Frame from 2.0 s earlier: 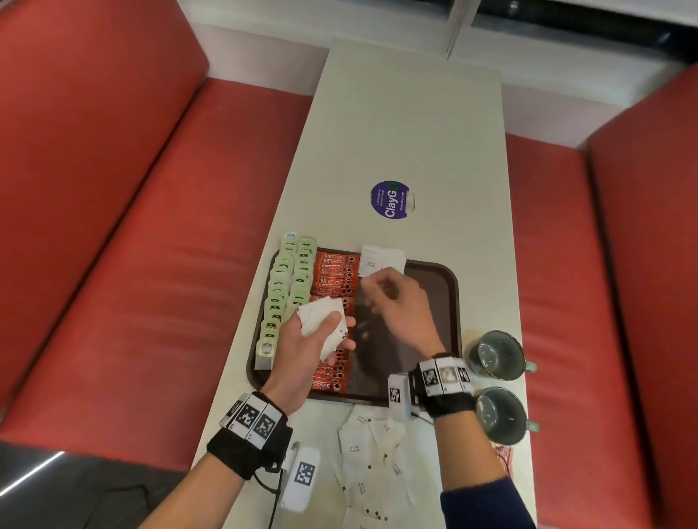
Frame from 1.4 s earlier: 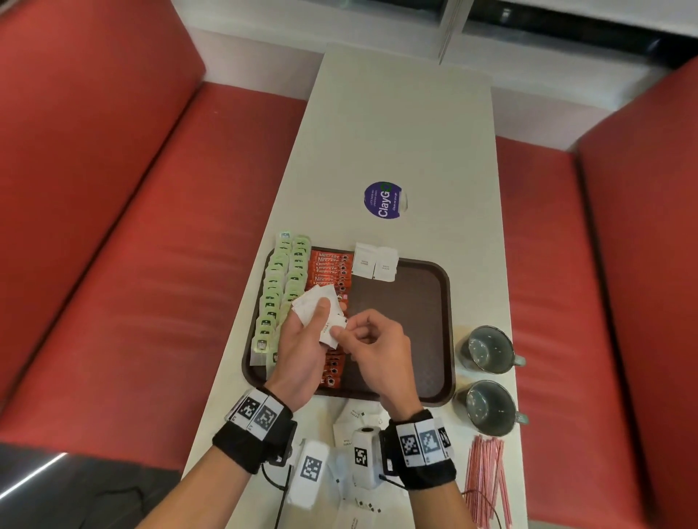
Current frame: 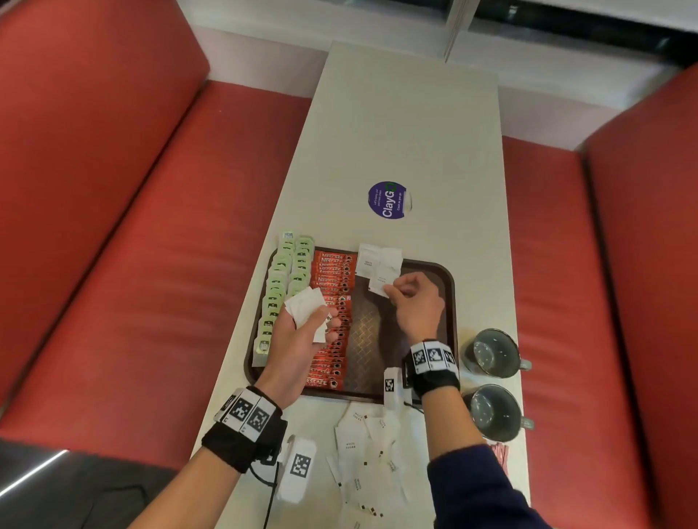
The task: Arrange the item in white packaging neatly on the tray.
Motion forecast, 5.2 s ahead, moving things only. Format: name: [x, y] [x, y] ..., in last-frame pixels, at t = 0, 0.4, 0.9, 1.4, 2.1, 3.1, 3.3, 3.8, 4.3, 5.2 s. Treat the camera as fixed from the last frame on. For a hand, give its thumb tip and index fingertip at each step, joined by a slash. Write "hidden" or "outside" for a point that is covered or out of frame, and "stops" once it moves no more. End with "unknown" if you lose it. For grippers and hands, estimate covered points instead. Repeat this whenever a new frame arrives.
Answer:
small stack of white sugar packets: [308, 310] [303, 315] [307, 313] [315, 309] [318, 301] [309, 321] [306, 321] [305, 321] [319, 318] [324, 322]
white sugar packet: [383, 281] [370, 271] stops
white sugar packet: hidden hidden hidden hidden [349, 309] [392, 276] stops
left hand: [325, 307]/[319, 291] [317, 315]/[313, 295] [316, 321]/[314, 295] [323, 310]/[323, 291] [331, 312]/[333, 289] [323, 326]/[316, 303] [322, 326]/[315, 305] [318, 324]/[314, 304] [323, 325]/[324, 302] [334, 332]/[337, 314]
right hand: [387, 287]/[397, 286] [378, 277]/[380, 273] [386, 269]/[378, 266] [358, 271]/[356, 287] [355, 323]/[359, 321] [402, 277]/[405, 279] [391, 278]/[406, 278] [391, 279]/[404, 268] [381, 271]/[386, 271] [359, 323]/[358, 324]

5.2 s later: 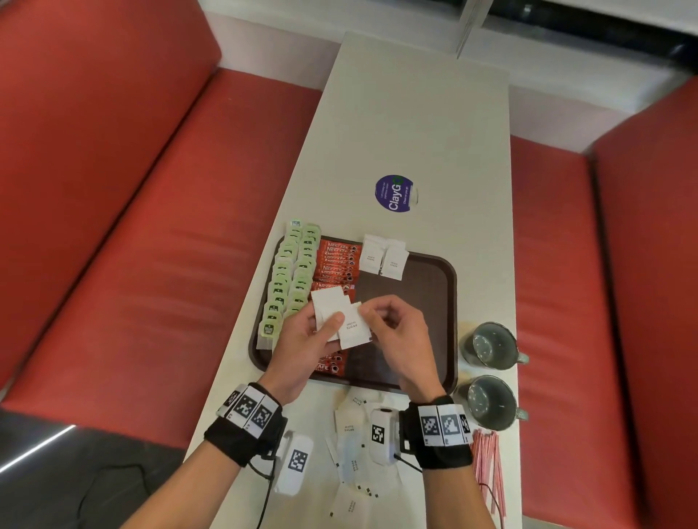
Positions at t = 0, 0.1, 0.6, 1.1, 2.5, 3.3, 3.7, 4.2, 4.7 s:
small stack of white sugar packets: [329, 307] [324, 302] [331, 299] [326, 293] [315, 308] [321, 331] [320, 352] [314, 367] [330, 361]
white sugar packet: [353, 325] [352, 322] [367, 314] [355, 312] [369, 268] stops
white sugar packet: hidden hidden hidden hidden [329, 303] [358, 357] [374, 366] [356, 382] [411, 340]
left hand: [339, 317]/[342, 300] [339, 313]/[336, 294] [338, 299]/[345, 288] [341, 297]/[334, 281] [322, 319]/[319, 295] [311, 327]/[329, 318] [329, 357]/[333, 336] [351, 385]/[336, 345] [359, 367]/[349, 344]
right hand: [364, 309]/[363, 310] [355, 316]/[364, 322] [351, 314]/[363, 315] [361, 325]/[370, 322] [351, 284]/[351, 306] [361, 345]/[370, 356] [370, 364]/[376, 378] [373, 376]/[383, 370] [421, 338]/[433, 329]

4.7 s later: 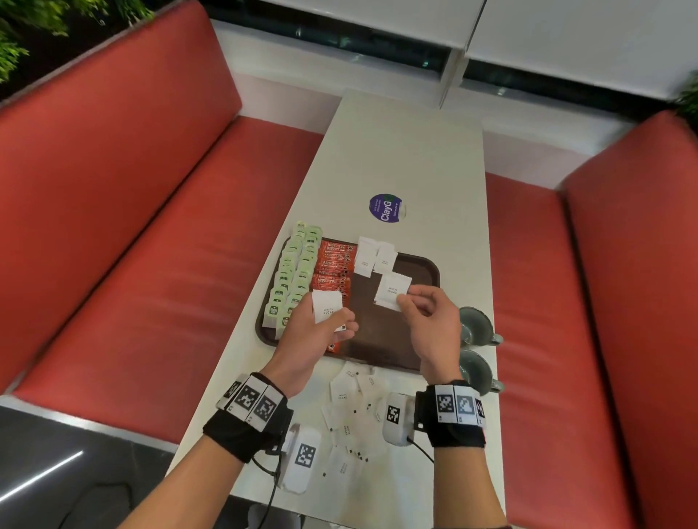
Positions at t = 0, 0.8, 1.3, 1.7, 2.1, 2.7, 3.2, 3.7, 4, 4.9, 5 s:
small stack of white sugar packets: [327, 307] [323, 292] [321, 286] [321, 286] [327, 287] [319, 289] [330, 286] [328, 285] [311, 278] stops
white sugar packet: [393, 290] [383, 268] stops
white sugar packet: hidden hidden hidden hidden hidden [347, 288] [352, 285] [347, 292] [362, 290] [363, 270] [363, 269]
left hand: [350, 310]/[343, 294] [335, 300]/[333, 284] [332, 293]/[330, 280] [332, 292]/[330, 278] [325, 287]/[333, 273] [342, 291]/[340, 279] [343, 282]/[352, 277] [337, 279]/[344, 272] [316, 270]/[325, 268] [312, 285]/[314, 273] [314, 282]/[315, 273]
right hand: [403, 296]/[411, 289] [393, 275]/[397, 273] [384, 272]/[394, 267] [389, 271]/[391, 263] [388, 257]/[393, 257] [354, 292]/[360, 300] [347, 293]/[357, 298] [356, 297]/[365, 294] [368, 295]/[376, 292] [371, 272]/[373, 270] [367, 260]/[370, 263]

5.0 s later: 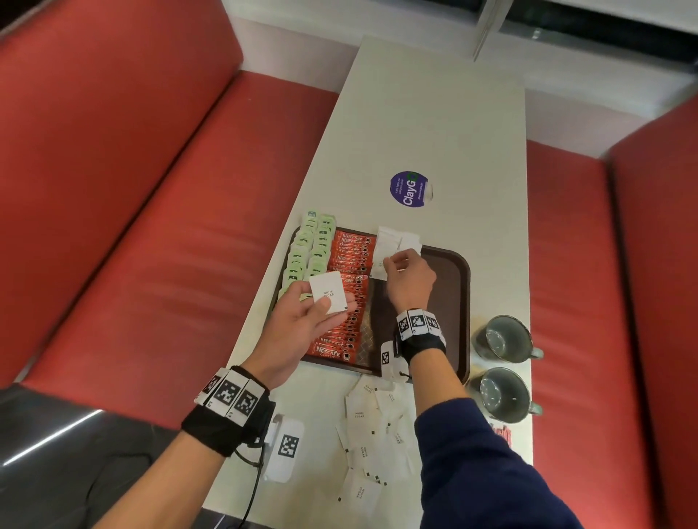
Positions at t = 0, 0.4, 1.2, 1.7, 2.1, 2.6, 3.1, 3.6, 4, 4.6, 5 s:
small stack of white sugar packets: [328, 292] [355, 286] [405, 279] [408, 270] stops
loose bunch of white sugar packets: [375, 430] [375, 430] [375, 430] [375, 430] [375, 430] [375, 430] [375, 430] [375, 430] [374, 420] [379, 423] [392, 429]
left hand: [328, 299]/[330, 284] [350, 297]/[335, 290] [382, 277]/[384, 275] [387, 305]/[382, 276] [387, 304]/[382, 277] [390, 304]/[383, 276] [395, 304]/[397, 288] [352, 427]/[346, 403] [366, 424]/[352, 396] [360, 432]/[358, 411] [342, 408]/[349, 397]
right hand: [389, 258]/[392, 262] [351, 293]/[342, 279] [413, 285]/[421, 279] [418, 274]/[424, 271] [409, 268]/[425, 264] [411, 267]/[416, 260] [421, 256]/[426, 252] [381, 411]/[402, 402] [359, 447]/[404, 433] [394, 443]/[408, 432] [424, 443]/[434, 430]

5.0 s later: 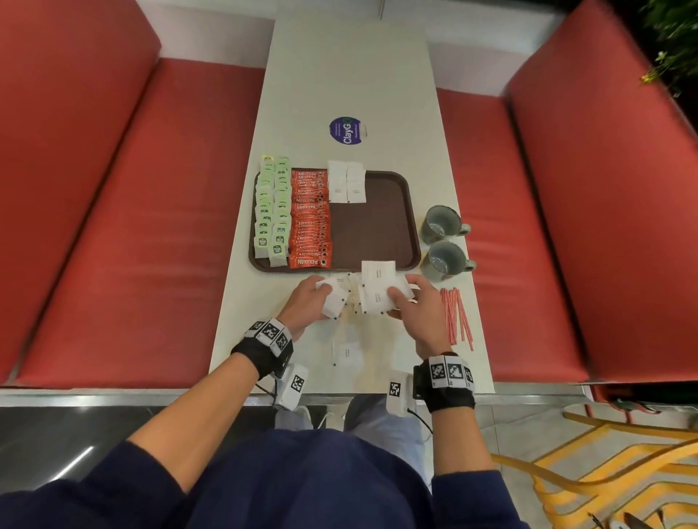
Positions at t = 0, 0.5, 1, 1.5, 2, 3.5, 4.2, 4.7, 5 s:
loose bunch of white sugar packets: [369, 291] [352, 276] [350, 277] [331, 274] [336, 252] [300, 215] [306, 207] [313, 207] [311, 202]
white sugar packet: hidden hidden [347, 261] [372, 246] [366, 223] [339, 196] [338, 187] stops
white sugar packet: hidden hidden hidden hidden hidden hidden [329, 193] [336, 172] [336, 178]
left hand: [328, 288]/[332, 283] [358, 257]/[361, 258] [364, 269]/[360, 261] [346, 267]/[342, 263] [353, 242]/[350, 237] [307, 203]/[304, 193] [317, 195]/[313, 183] [326, 190]/[323, 185] [321, 178]/[318, 182]
right hand: [393, 289]/[398, 281] [364, 273]/[363, 269] [366, 255]/[367, 259] [384, 240]/[382, 237] [376, 213]/[374, 224] [346, 182]/[345, 180] [335, 185]/[333, 193] [344, 181]/[350, 172] [346, 186]/[352, 197]

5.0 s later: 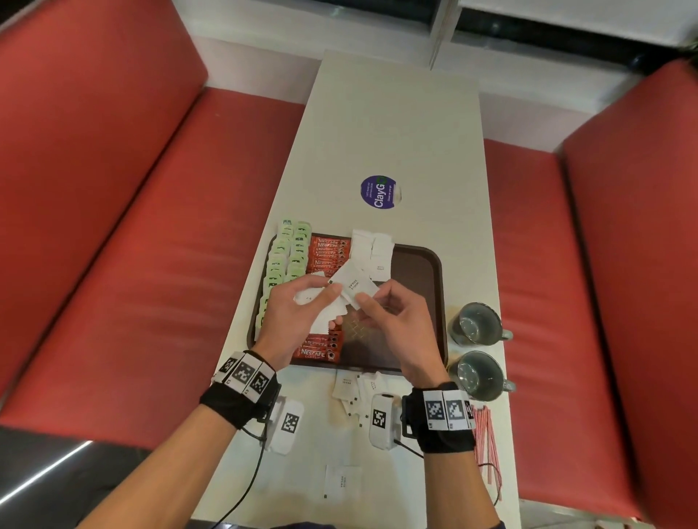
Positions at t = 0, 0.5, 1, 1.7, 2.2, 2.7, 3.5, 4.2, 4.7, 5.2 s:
loose bunch of white sugar packets: [322, 305] [332, 304] [325, 307] [315, 310] [313, 309] [317, 311] [319, 326] [332, 312] [336, 317] [319, 308]
white sugar packet: [354, 284] [371, 291] [391, 286] [381, 277] [380, 273] [381, 273] [381, 273] [381, 273] [381, 273] hidden
white sugar packet: hidden hidden hidden hidden hidden [337, 304] [371, 302] [373, 307] [374, 304] [382, 280]
left hand: [337, 283]/[334, 282] [348, 300]/[349, 296] [340, 299]/[340, 293] [329, 301]/[329, 295] [328, 298]/[327, 292] [337, 307]/[322, 281] [331, 314]/[333, 301] [354, 314]/[354, 306] [364, 312]/[360, 302] [332, 301]/[334, 294]
right hand: [365, 296]/[372, 308] [388, 283]/[375, 285] [401, 275]/[399, 272] [392, 268]/[398, 264] [375, 283]/[387, 272] [352, 284]/[351, 291] [383, 303]/[388, 302] [394, 297]/[386, 300] [379, 303]/[394, 285] [389, 290]/[396, 286]

